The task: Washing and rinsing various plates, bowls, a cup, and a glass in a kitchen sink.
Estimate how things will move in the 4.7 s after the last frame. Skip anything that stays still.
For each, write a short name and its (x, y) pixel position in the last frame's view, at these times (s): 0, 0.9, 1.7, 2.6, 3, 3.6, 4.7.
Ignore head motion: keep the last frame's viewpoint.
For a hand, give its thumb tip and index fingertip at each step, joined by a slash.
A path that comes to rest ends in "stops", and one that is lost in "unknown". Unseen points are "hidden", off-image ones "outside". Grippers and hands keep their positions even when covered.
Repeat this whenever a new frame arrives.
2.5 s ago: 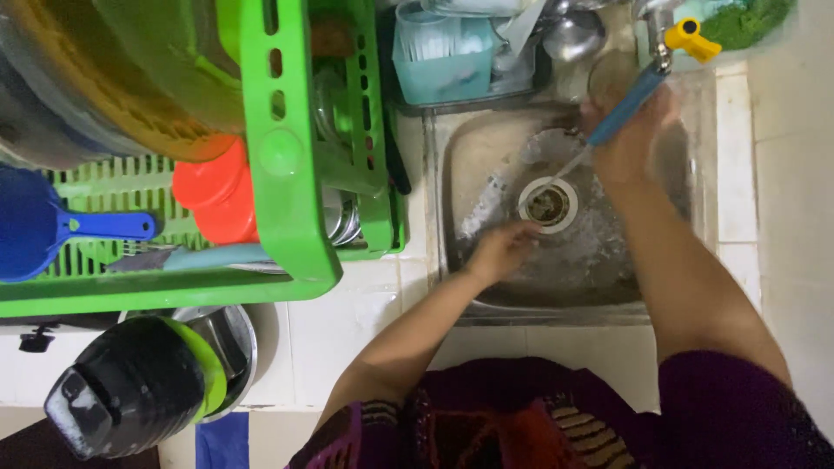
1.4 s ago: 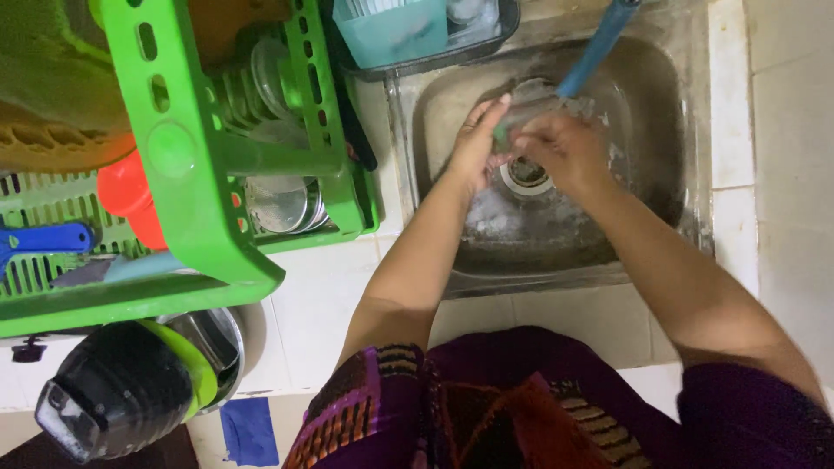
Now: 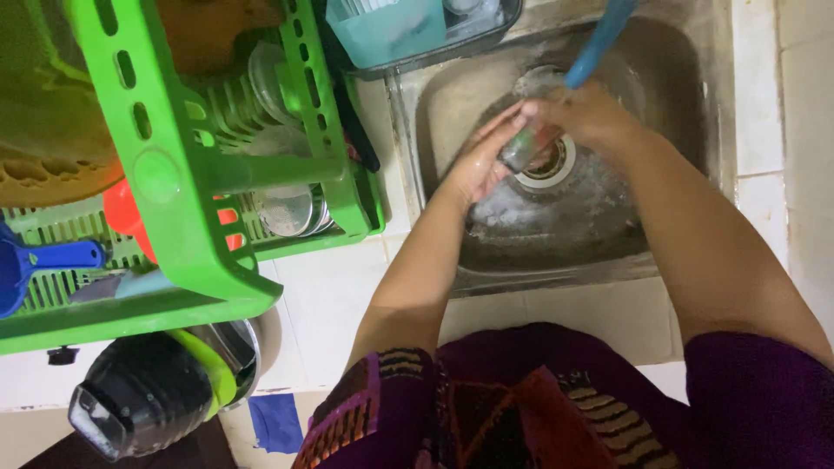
clear drinking glass: (529, 141) (522, 141) (513, 125) (525, 117) (538, 144) (527, 135) (509, 128)
left hand: (518, 115)/(525, 97) (518, 94)/(540, 116) (499, 90)/(506, 97) (543, 146)/(506, 95) (545, 113)/(556, 119) (516, 87)/(542, 104) (506, 90)/(490, 82)
right hand: (523, 117)/(530, 126) (549, 103)/(548, 98) (509, 151)/(490, 137) (512, 99)/(526, 118) (557, 81)/(544, 98) (529, 132)/(517, 114) (511, 129)/(508, 125)

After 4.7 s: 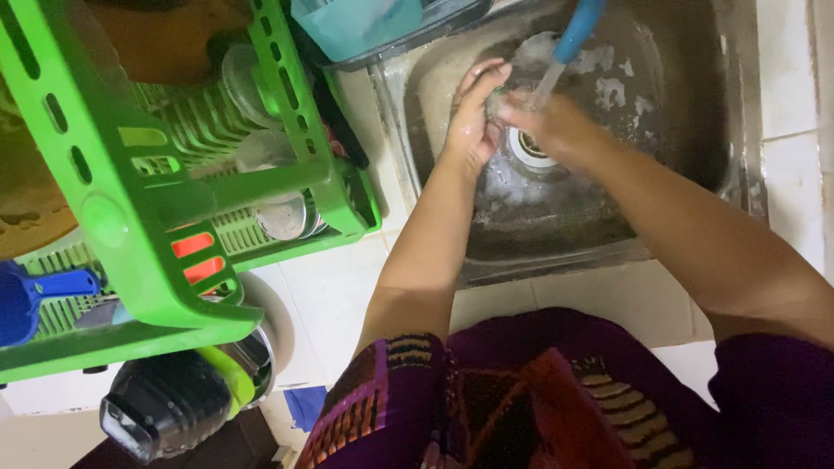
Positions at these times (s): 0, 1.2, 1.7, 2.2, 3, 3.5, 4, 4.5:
clear drinking glass: (511, 107) (530, 98) (533, 97) (534, 121) (531, 106) (534, 110) (512, 123) (505, 103)
left hand: (503, 67)/(490, 59) (553, 129)/(524, 68) (555, 129)/(529, 69) (521, 85)/(541, 96) (543, 135)/(530, 83) (543, 126)/(533, 83) (496, 90)/(513, 103) (490, 82)/(490, 72)

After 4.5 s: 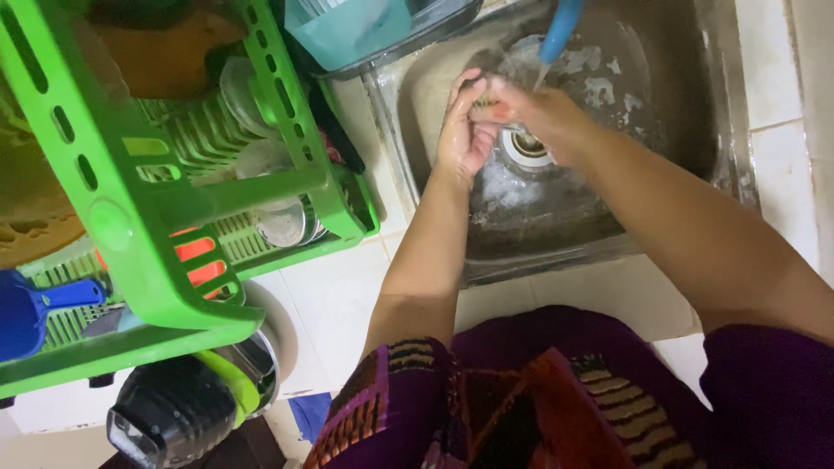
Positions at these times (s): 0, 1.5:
clear drinking glass: (499, 104) (522, 114)
left hand: (483, 84)/(483, 74) (549, 132)/(505, 86)
right hand: (491, 116)/(492, 107) (501, 79)/(515, 88)

